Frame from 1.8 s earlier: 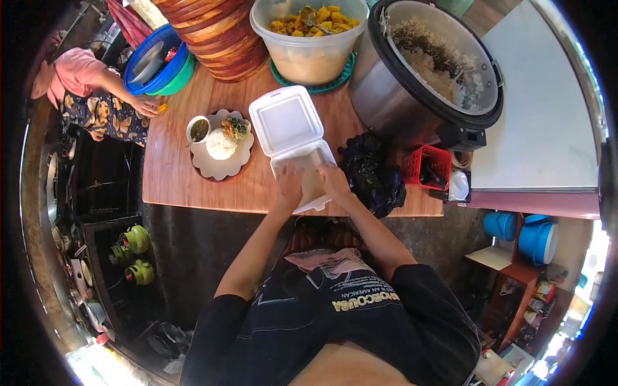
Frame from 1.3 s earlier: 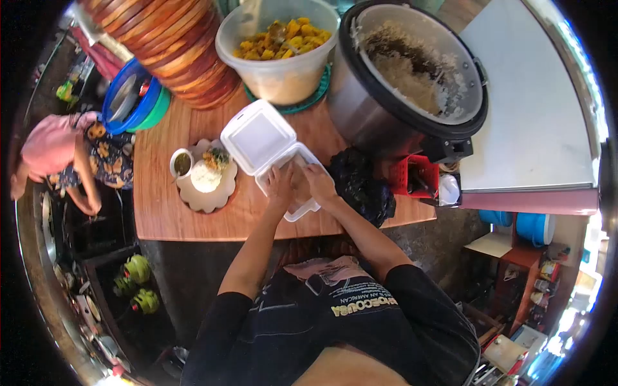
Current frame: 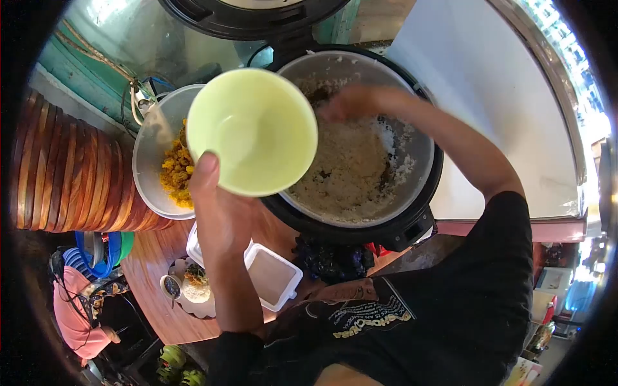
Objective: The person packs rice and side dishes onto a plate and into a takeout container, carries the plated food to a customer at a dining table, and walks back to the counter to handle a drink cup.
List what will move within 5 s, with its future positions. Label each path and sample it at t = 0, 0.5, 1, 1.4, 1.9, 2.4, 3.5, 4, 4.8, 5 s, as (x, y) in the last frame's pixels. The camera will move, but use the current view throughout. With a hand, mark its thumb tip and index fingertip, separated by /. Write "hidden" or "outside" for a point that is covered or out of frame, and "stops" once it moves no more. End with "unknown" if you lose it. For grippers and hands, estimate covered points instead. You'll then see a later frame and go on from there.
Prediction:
pale green plastic bowl: (252, 132) (200, 225) (206, 223) (199, 226) (207, 195) (285, 133) (291, 125) (237, 145) (259, 133) (298, 134)
white rice paddle: hidden hidden hidden (346, 196) (343, 194) (374, 92) hidden hidden (349, 139) (368, 74)
molded portion of white rice: hidden hidden hidden hidden hidden (366, 92) (288, 126) (238, 144) (256, 137) (300, 136)
left hand: (195, 150)/(227, 119) (156, 263)/(174, 223) (158, 260)/(179, 223) (158, 261)/(172, 230) (150, 210)/(175, 180) (251, 129)/(265, 111) (230, 115)/(283, 99) (166, 151)/(218, 121) (196, 131)/(247, 109) (241, 121)/(294, 106)
right hand: (334, 126)/(326, 114) (367, 128)/(362, 123) (357, 146)/(359, 143) (350, 177)/(363, 172) (354, 179)/(351, 178) (405, 104)/(394, 95) (356, 124)/(357, 121) (326, 163)/(327, 159) (380, 138)/(371, 135) (405, 100)/(392, 93)

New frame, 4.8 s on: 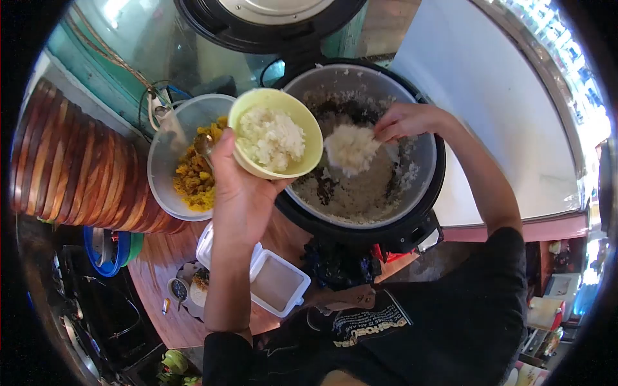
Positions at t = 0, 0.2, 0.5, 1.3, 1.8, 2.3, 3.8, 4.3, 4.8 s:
pale green plastic bowl: (275, 134) (310, 137) (334, 132) (344, 131) (404, 156) (400, 157) (331, 273) (357, 192) (364, 167)
white rice paddle: (356, 147) (371, 85) (354, 119) (423, 129) (398, 146) (390, 141) (343, 175) (380, 107) (366, 141)
molded portion of white rice: (272, 138) (311, 140) (335, 122) (354, 127) (420, 172) (417, 174) (372, 315) (382, 209) (388, 183)
left hand: (220, 129)/(264, 114) (259, 124)/(305, 113) (295, 119)/(332, 109) (290, 130)/(332, 103) (382, 157)/(391, 128) (364, 165)/(389, 129) (283, 320)/(305, 243) (315, 212)/(338, 164) (335, 179)/(342, 142)
right hand: (385, 145)/(377, 143) (406, 107)/(395, 102) (394, 155)/(384, 121) (439, 164)/(437, 142) (423, 150)/(415, 137) (417, 144)/(409, 135) (357, 156)/(351, 158) (419, 121)/(404, 107) (406, 136)/(405, 142)

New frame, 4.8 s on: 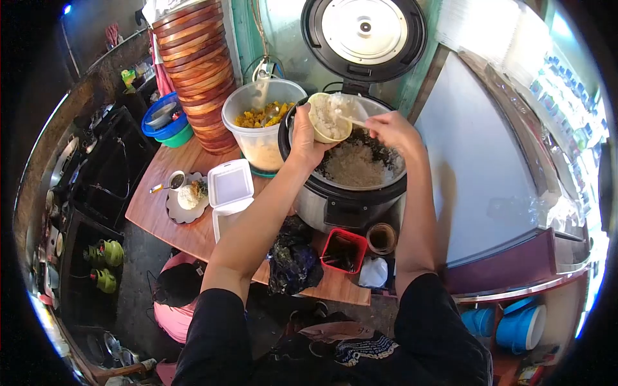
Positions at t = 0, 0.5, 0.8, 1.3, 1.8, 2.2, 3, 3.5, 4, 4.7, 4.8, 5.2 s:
pale green plastic bowl: (328, 119) (329, 121) (324, 122) (320, 128) (235, 187) (226, 222) (307, 128) hidden hidden hidden hidden hidden
white rice paddle: (340, 112) (338, 120) (331, 136) (355, 114) hidden hidden hidden hidden hidden hidden hidden hidden
molded portion of white rice: (329, 118) (330, 119) (324, 123) (321, 128) (237, 185) (237, 206) (238, 230) stops
left hand: (305, 102)/(326, 103) (309, 106)/(317, 103) (303, 108)/(307, 104) (293, 109)/(317, 110) (209, 190)/(233, 171) (224, 220)/(219, 217) (338, 146)/(299, 110) (317, 231)/(291, 202) (289, 378)/(284, 380) (286, 384)/(287, 379) outside outside
right hand: (367, 124)/(369, 132) (359, 125)/(362, 130) (345, 148)/(345, 151) (369, 133)/(369, 131) (363, 150)/(364, 134) (356, 194)/(350, 177) (378, 225)/(370, 210) (364, 261)/(357, 254) (286, 283)/(284, 275) stops

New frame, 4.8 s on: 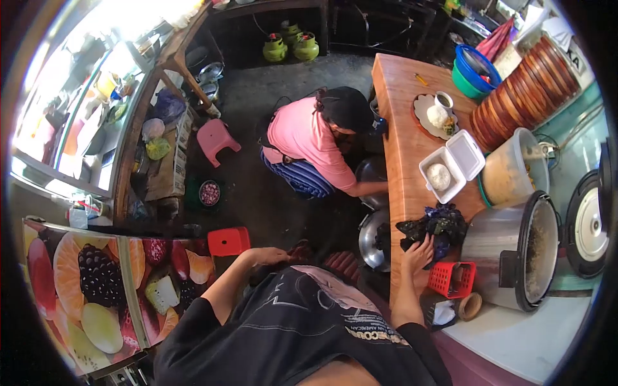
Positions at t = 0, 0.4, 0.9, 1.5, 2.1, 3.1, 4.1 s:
left hand: (291, 259)/(290, 260) (272, 270)/(278, 263) (268, 270)/(275, 265) (248, 282)/(259, 269) (242, 301)/(237, 312) (270, 281)/(271, 293) (271, 256)/(271, 271)

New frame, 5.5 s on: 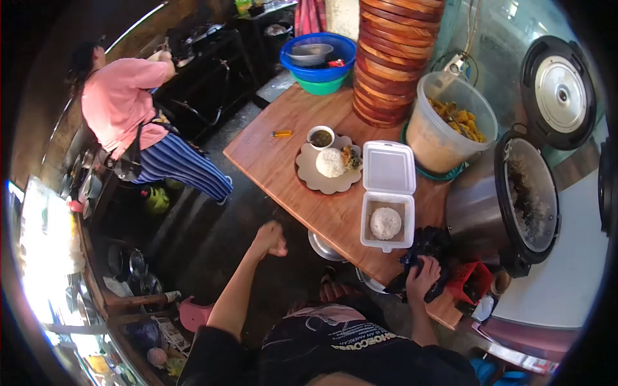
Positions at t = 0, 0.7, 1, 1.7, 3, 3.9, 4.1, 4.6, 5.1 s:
white foam takeout container: (388, 194) (389, 195) (383, 191) (372, 178) stops
shallow metal bowl: (310, 54) (310, 54) (310, 54) (307, 51) (231, 176) (231, 171) (230, 178) (228, 183) (232, 172)
red-handled metal tongs: (333, 64) (333, 64) (333, 64) (333, 64) hidden (335, 52) (335, 57) (337, 57) (347, 51)
scalloped plate with rice and sides: (328, 164) (326, 161) (317, 156) (309, 139) stops
left hand: (279, 226)/(282, 234) (297, 169)/(294, 171) (289, 157)/(286, 158) (308, 52)/(312, 53) (223, 194)/(224, 192) (221, 187)/(222, 185) (221, 195)/(223, 193) (217, 201)/(219, 199) (217, 187)/(221, 186)
right hand: (416, 269)/(422, 258) (409, 235)/(411, 232) (397, 232)/(399, 231) (373, 185)/(378, 181) (338, 50)/(341, 50) (337, 50)/(342, 49) (336, 53)/(339, 52) (341, 54)/(344, 54) (347, 51)/(353, 50)

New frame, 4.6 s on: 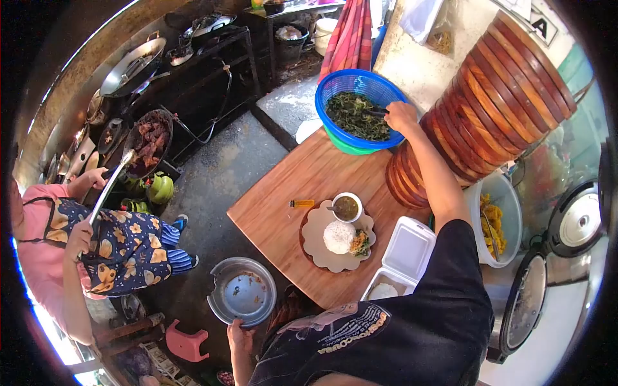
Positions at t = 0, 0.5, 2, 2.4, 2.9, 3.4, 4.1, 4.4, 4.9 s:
shallow metal bowl: (242, 291) (250, 288) (309, 323) (391, 325) (414, 286) (422, 293) (423, 286) (418, 281) (358, 304)
red-handled metal tongs: (378, 112) (410, 136) (429, 322) (432, 330) (434, 324) (435, 317) (446, 320) (429, 324) (437, 259)
portion of cooked leafy greens: hidden (383, 118) (404, 299) stops
left hand: (240, 321)/(238, 312) (241, 317)/(241, 307) (283, 346)/(284, 332) (361, 340)/(361, 319) (392, 297)/(390, 278) (405, 293)/(399, 276) (405, 289)/(408, 269) (397, 286)/(398, 267) (329, 315)/(326, 293)
right hand: (388, 116)/(391, 113) (419, 151)/(423, 144) (439, 335)/(441, 336) (440, 338)/(438, 346) (436, 347)/(449, 332) (446, 339)/(452, 325) (455, 343)/(462, 330) (436, 343)/(442, 333) (446, 282)/(450, 273)

